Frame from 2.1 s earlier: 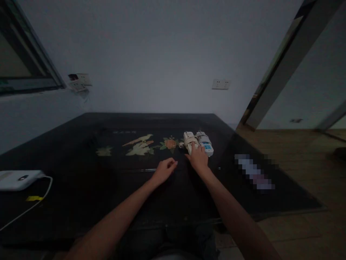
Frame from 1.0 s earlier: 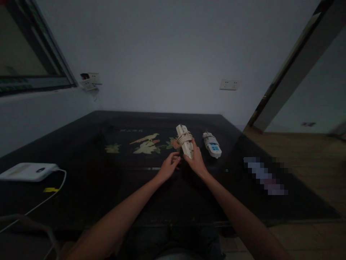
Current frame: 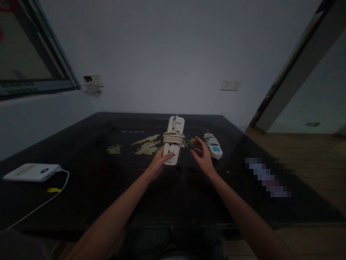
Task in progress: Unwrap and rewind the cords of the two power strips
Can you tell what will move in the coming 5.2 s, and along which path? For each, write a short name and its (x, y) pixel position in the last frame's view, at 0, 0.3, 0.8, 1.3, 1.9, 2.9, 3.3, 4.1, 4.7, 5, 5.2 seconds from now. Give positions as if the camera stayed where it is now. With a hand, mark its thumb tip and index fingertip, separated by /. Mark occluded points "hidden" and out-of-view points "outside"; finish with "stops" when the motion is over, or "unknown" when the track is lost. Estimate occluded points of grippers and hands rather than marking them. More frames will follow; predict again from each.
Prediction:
cream power strip with cord: (174, 140) (179, 144) (176, 144) (187, 155) (165, 142) (181, 151) (175, 144) (180, 147) (181, 149) (178, 147) (163, 138)
left hand: (176, 153)/(174, 146) (179, 156)/(178, 151) (177, 154)/(176, 150) (178, 167)/(181, 157) (164, 149)/(163, 147) (175, 162)/(174, 157) (171, 155)/(168, 151) (175, 158)/(174, 151) (176, 160)/(174, 154) (173, 155)/(171, 151) (163, 146)/(161, 146)
right hand: (191, 150)/(195, 138) (188, 152)/(185, 150) (198, 145)/(199, 144) (204, 145)/(204, 143) (203, 143)/(207, 137) (202, 146)/(202, 142) (191, 153)/(190, 154) (181, 160)/(182, 153) (189, 151)/(188, 157) (186, 153)/(187, 154) (186, 154)/(186, 154)

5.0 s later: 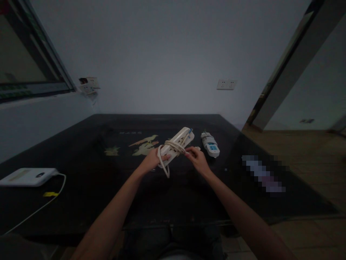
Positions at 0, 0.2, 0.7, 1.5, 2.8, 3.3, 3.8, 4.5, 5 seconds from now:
cream power strip with cord: (176, 147) (160, 139) (170, 149) (164, 137) (184, 176) (183, 171) (180, 157) (163, 141) (183, 162)
left hand: (171, 155)/(169, 151) (160, 146)/(158, 146) (165, 159)/(165, 154) (165, 147)/(164, 143) (166, 184)/(178, 174) (166, 178)/(175, 174) (168, 167)/(174, 166) (163, 147)/(161, 147) (173, 170)/(176, 164)
right hand: (184, 153)/(184, 153) (184, 154)/(184, 154) (211, 117)/(206, 121) (286, 89)/(277, 98) (193, 122)/(190, 128) (185, 150)/(177, 148) (185, 152)/(181, 148) (193, 140)/(190, 146) (210, 113)/(207, 121)

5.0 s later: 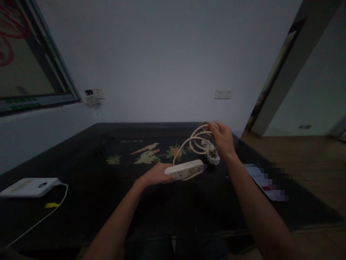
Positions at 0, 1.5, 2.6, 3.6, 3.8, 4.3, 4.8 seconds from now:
cream power strip with cord: (184, 170) (156, 145) (141, 144) (140, 142) (141, 142) (158, 146) (165, 150)
right hand: (208, 123)/(206, 130) (192, 150)/(189, 154) (187, 158)/(187, 153) (199, 184)/(192, 173) (196, 176)/(192, 169) (190, 153)/(190, 148) (189, 155)/(190, 150)

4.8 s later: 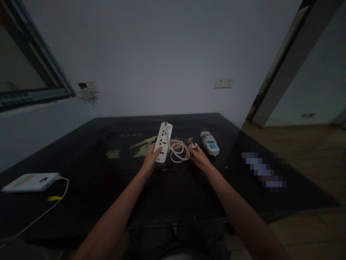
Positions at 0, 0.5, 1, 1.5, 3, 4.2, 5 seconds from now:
cream power strip with cord: (163, 142) (164, 142) (149, 138) (147, 135) (156, 137) (182, 156) (179, 151)
left hand: (162, 147)/(161, 145) (163, 148)/(162, 144) (150, 142)/(150, 141) (148, 140)/(147, 139) (156, 143)/(155, 140) (171, 163)/(177, 154) (173, 161)/(169, 144)
right hand: (187, 147)/(189, 142) (193, 143)/(196, 140) (193, 143)/(195, 142) (193, 146)/(194, 142) (191, 146)/(194, 143) (198, 140)/(203, 137) (184, 154)/(175, 145)

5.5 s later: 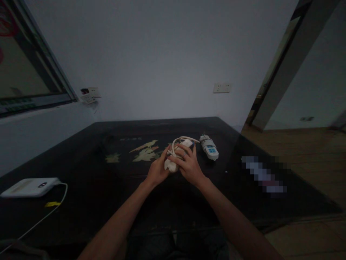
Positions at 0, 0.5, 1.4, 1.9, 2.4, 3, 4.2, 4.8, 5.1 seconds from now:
cream power strip with cord: (178, 153) (184, 163) (169, 149) (153, 144) (159, 146) (162, 148) stops
left hand: (172, 167)/(169, 147) (175, 172)/(176, 156) (168, 156)/(165, 148) (156, 147)/(155, 145) (162, 151)/(159, 147) (165, 152)/(161, 149) (165, 153)/(161, 150) (164, 151)/(167, 151) (161, 151)/(167, 151)
right hand: (177, 161)/(168, 159) (207, 138)/(210, 136) (185, 151)/(186, 143) (202, 140)/(202, 137) (239, 137)/(239, 137) (239, 133)/(234, 134) (182, 157)/(179, 160) (185, 154)/(182, 156) (188, 149)/(184, 153)

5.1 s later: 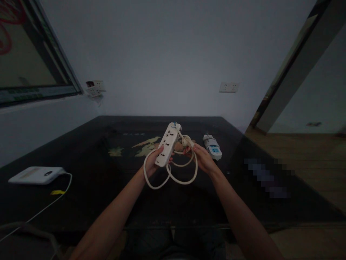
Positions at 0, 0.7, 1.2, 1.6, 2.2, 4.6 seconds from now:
cream power strip with cord: (168, 144) (174, 145) (174, 146) (174, 148) (173, 148) (152, 158)
left hand: (165, 147)/(170, 148) (170, 153)/(168, 148) (171, 152)/(172, 150) (171, 153)/(171, 151) (170, 154)/(170, 151) (148, 161)/(147, 156)
right hand: (192, 147)/(188, 151) (186, 149)/(185, 150) (183, 153)/(191, 145) (182, 161)/(181, 158) (197, 143)/(192, 143) unknown

